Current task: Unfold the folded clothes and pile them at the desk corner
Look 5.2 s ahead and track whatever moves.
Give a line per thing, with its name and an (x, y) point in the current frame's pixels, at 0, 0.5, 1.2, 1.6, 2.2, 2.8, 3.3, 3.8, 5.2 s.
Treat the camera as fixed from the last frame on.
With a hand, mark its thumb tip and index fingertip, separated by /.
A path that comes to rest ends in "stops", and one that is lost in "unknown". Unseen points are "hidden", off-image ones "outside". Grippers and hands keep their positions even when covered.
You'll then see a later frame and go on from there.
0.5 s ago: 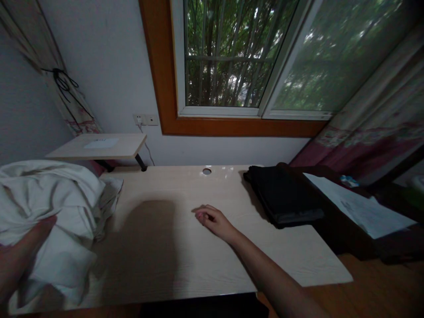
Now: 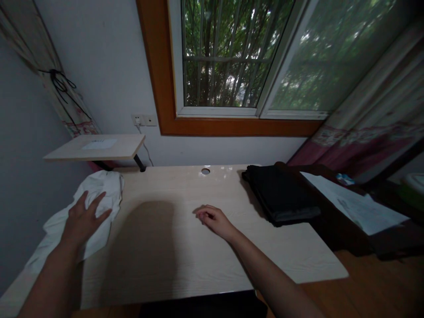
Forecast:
white T-shirt: (89, 212) (87, 213) (82, 219) stops
black Nike T-shirt: (278, 189) (278, 189) (278, 189) (278, 189) (278, 187) (249, 196) (219, 206) (203, 217) (186, 216)
left hand: (110, 207)/(104, 194) (108, 210)/(106, 197) (157, 211)/(162, 205) (154, 210)/(157, 204) (153, 211)/(157, 206) (156, 213)/(160, 211) (158, 215)/(163, 207) (162, 216)/(166, 211) (129, 217)/(126, 222)
right hand: (200, 215)/(195, 215) (201, 215)/(196, 215) (203, 214)/(197, 215) (238, 206)/(232, 204) (273, 203)/(273, 200) unknown

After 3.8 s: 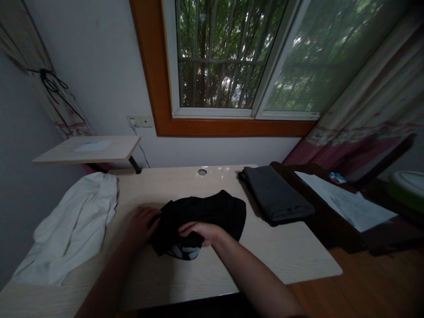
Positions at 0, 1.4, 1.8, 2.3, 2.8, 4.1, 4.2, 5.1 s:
black Nike T-shirt: (200, 219) (182, 218) (181, 219) (181, 216) (178, 213) (193, 214) (195, 214) (193, 218)
left hand: (158, 219)/(162, 213) (124, 221)/(121, 227) (154, 213)/(158, 209) (146, 202)/(152, 196) (134, 203)/(136, 197) (173, 233)/(184, 225) (181, 243)/(194, 234) (166, 233)/(173, 217)

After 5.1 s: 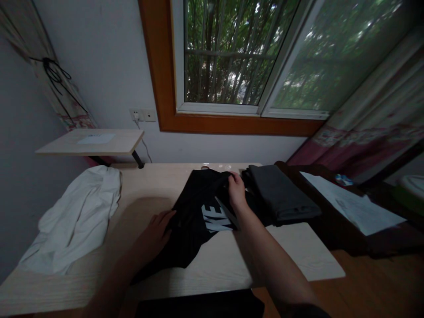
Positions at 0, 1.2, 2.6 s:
black Nike T-shirt: (196, 215) (196, 220) (177, 186)
left hand: (168, 229)/(176, 213) (162, 210)/(162, 212) (143, 180)/(144, 168)
right hand: (229, 176)/(226, 173) (205, 221)/(203, 217) (244, 156)/(241, 159)

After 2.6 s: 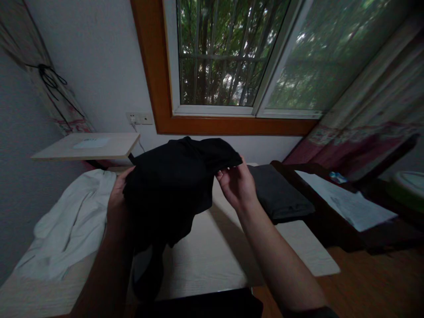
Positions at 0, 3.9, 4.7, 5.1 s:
black Nike T-shirt: (171, 187) (58, 217) (63, 215) (63, 215)
left hand: (138, 183)/(139, 171) (102, 192)/(95, 181) (146, 209)/(148, 199) (146, 209)/(147, 200)
right hand: (234, 157)/(232, 159) (223, 199)/(218, 199) (249, 193)/(246, 186) (264, 204)/(267, 192)

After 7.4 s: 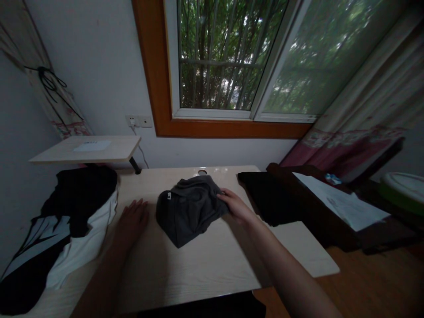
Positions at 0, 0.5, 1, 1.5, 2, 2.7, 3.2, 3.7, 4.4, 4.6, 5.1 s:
gray printed T-shirt: (191, 208) (195, 209) (190, 212) (193, 211) (195, 208) (190, 199) (190, 203) (197, 200) (187, 209) stops
left hand: (146, 214)/(147, 204) (159, 215)/(161, 207) (155, 213)/(156, 200) (148, 198)/(148, 195) (151, 199)/(151, 193) (150, 199)/(151, 193) (152, 200)/(154, 196) (180, 233)/(186, 219) (120, 213)/(129, 211) (132, 218)/(143, 213) (166, 223)/(171, 214)
right hand: (218, 194)/(217, 191) (229, 194)/(227, 190) (211, 212)/(211, 205) (230, 186)/(227, 188) (242, 183)/(242, 182) (226, 171)/(226, 169) (214, 209)/(211, 205) (232, 203)/(229, 198) (216, 220)/(215, 222) (210, 220)/(204, 201) (237, 180)/(233, 178)

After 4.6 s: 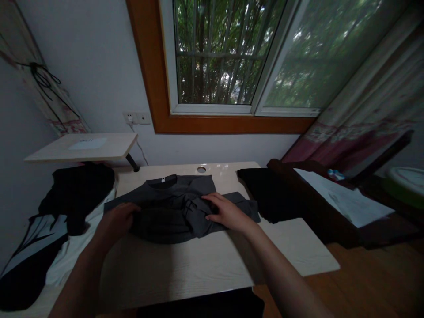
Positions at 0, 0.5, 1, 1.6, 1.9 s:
gray printed T-shirt: (180, 209) (183, 208) (184, 208) (189, 211) (188, 225)
left hand: (130, 216)/(140, 211) (164, 220)/(169, 211) (165, 223)/(168, 221) (146, 226)/(157, 217) (164, 245)/(173, 239)
right hand: (208, 217)/(202, 199) (236, 177)/(232, 175) (207, 216)/(204, 205) (238, 176)/(235, 173) (232, 184)/(224, 184)

